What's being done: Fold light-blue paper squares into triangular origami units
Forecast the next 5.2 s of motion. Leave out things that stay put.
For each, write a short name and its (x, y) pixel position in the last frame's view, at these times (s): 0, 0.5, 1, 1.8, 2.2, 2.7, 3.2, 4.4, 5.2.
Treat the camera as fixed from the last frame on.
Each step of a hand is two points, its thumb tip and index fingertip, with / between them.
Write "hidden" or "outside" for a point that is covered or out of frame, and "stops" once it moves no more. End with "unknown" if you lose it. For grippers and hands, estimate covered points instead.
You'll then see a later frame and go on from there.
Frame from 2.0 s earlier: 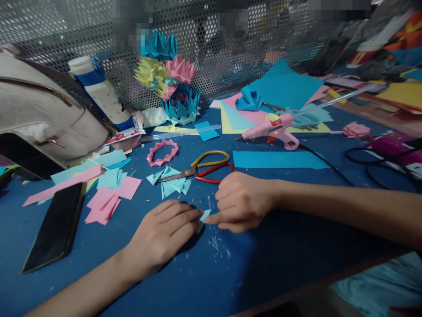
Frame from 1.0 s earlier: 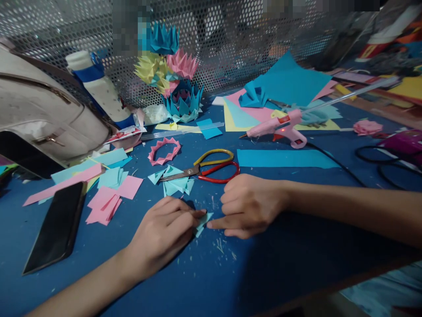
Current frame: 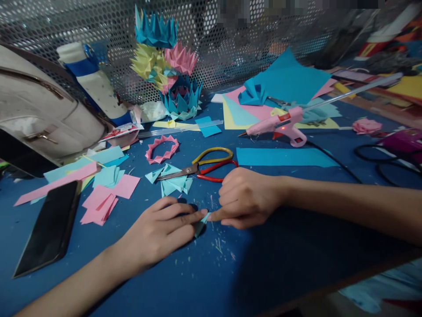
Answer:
light-blue origami paper square: (202, 221) (202, 220) (202, 220) (202, 220) (202, 221) (194, 222) (190, 226) (199, 217) (192, 213)
left hand: (195, 230)/(194, 234) (195, 231)/(197, 232) (194, 232)/(196, 232) (194, 232)/(198, 231) (193, 239)/(196, 234) (205, 264)/(205, 240) (201, 262)/(203, 238) (198, 225)/(197, 214) (191, 216)/(179, 206)
right hand: (222, 222)/(211, 222) (220, 213)/(216, 215) (221, 215)/(216, 216) (221, 215)/(218, 215) (222, 215)/(216, 215) (217, 222)/(205, 218) (190, 224)/(179, 221) (203, 224)/(206, 209) (194, 201)/(203, 201)

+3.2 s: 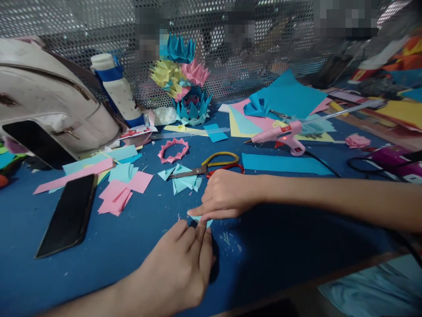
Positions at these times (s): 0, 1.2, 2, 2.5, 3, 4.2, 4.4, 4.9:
light-blue origami paper square: (201, 220) (210, 212) (207, 205) (214, 210) (217, 209) (226, 228) stops
left hand: (212, 251)/(213, 231) (209, 219)/(208, 209) (209, 206)/(195, 199) (216, 218)/(202, 201) (214, 222)/(206, 200) (213, 248)/(221, 232) (208, 249)/(221, 231) (212, 243)/(218, 229)
right hand: (202, 218)/(191, 216) (214, 219)/(215, 206) (210, 195)/(216, 196) (216, 196)/(224, 201) (220, 196)/(226, 201) (224, 212)/(222, 211) (227, 218)/(222, 216) (232, 220)/(225, 221)

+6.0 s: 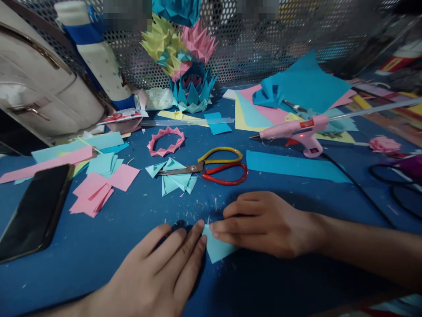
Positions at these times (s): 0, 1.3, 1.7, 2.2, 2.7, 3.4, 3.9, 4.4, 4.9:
left hand: (196, 272)/(207, 242) (192, 273)/(209, 245) (193, 272)/(208, 244) (193, 281)/(208, 247) (192, 279)/(208, 247) (196, 276)/(207, 245) (194, 272)/(211, 243) (192, 274)/(214, 243) (192, 270)/(219, 242)
right hand: (228, 237)/(220, 238) (230, 238)/(220, 236) (231, 239)/(221, 237) (232, 241)/(220, 237) (232, 242)/(215, 237) (233, 243)/(217, 239) (232, 241)/(207, 233) (239, 240)/(220, 240) (232, 240)/(213, 234)

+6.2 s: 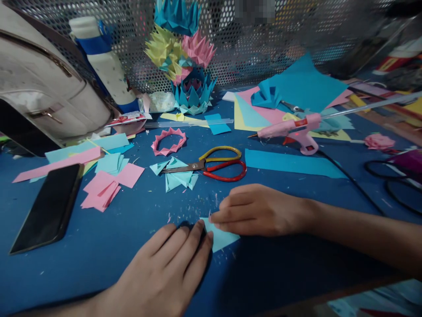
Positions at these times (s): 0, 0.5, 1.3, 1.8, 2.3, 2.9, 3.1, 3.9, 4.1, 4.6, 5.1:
light-blue origami paper square: (218, 235) (219, 234) (220, 235) (221, 234) (219, 233) (231, 228) (249, 220) (246, 232) (240, 230) (235, 226) (233, 225)
left hand: (201, 264)/(211, 239) (200, 260)/(211, 237) (217, 275)/(220, 231) (219, 278)/(223, 232) (216, 218)/(211, 209) (225, 212)/(213, 214) (236, 225)/(237, 223) (227, 265)/(244, 245) (229, 260)/(247, 246) (232, 267)/(251, 249) (227, 262)/(244, 248)
right hand: (232, 227)/(219, 233) (234, 226)/(219, 235) (223, 236)/(208, 226) (247, 237)/(237, 230) (225, 227)/(231, 218) (238, 216)/(239, 218) (241, 200)/(239, 203) (268, 238)/(248, 228) (254, 230)/(251, 231) (237, 220)/(239, 219) (234, 211)/(236, 214)

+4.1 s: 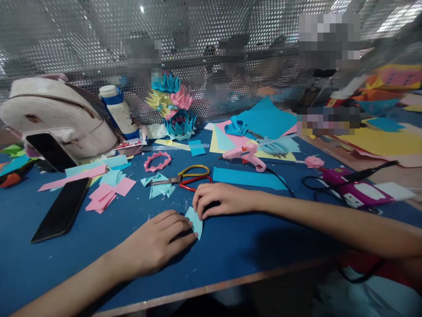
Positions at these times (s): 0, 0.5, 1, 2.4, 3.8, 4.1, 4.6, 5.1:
left hand: (184, 242)/(200, 235) (185, 247)/(201, 236) (181, 243)/(198, 237) (189, 211)/(187, 219) (191, 212)/(188, 219) (190, 209)/(188, 220) (192, 215)/(190, 223) (192, 213)/(190, 222)
right hand: (202, 221)/(203, 224) (195, 217)/(197, 216) (195, 211)/(197, 213) (196, 215)/(199, 215) (202, 223)/(203, 222) (202, 225)/(195, 224) (203, 227)/(196, 230) (203, 229)/(196, 233)

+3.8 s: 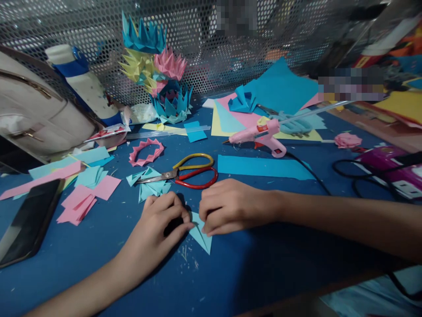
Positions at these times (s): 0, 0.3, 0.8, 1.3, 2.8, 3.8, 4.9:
left hand: (192, 218)/(188, 226) (190, 215)/(190, 229) (193, 222)/(192, 232) (193, 220)/(192, 229) (177, 267)/(200, 249) (180, 268)/(200, 248) (185, 258)/(203, 244)
right hand: (208, 234)/(208, 231) (208, 238)/(199, 236) (209, 240)/(200, 243) (210, 243)/(201, 247) (213, 241)/(211, 240) (208, 236)/(207, 240) (210, 236)/(208, 239)

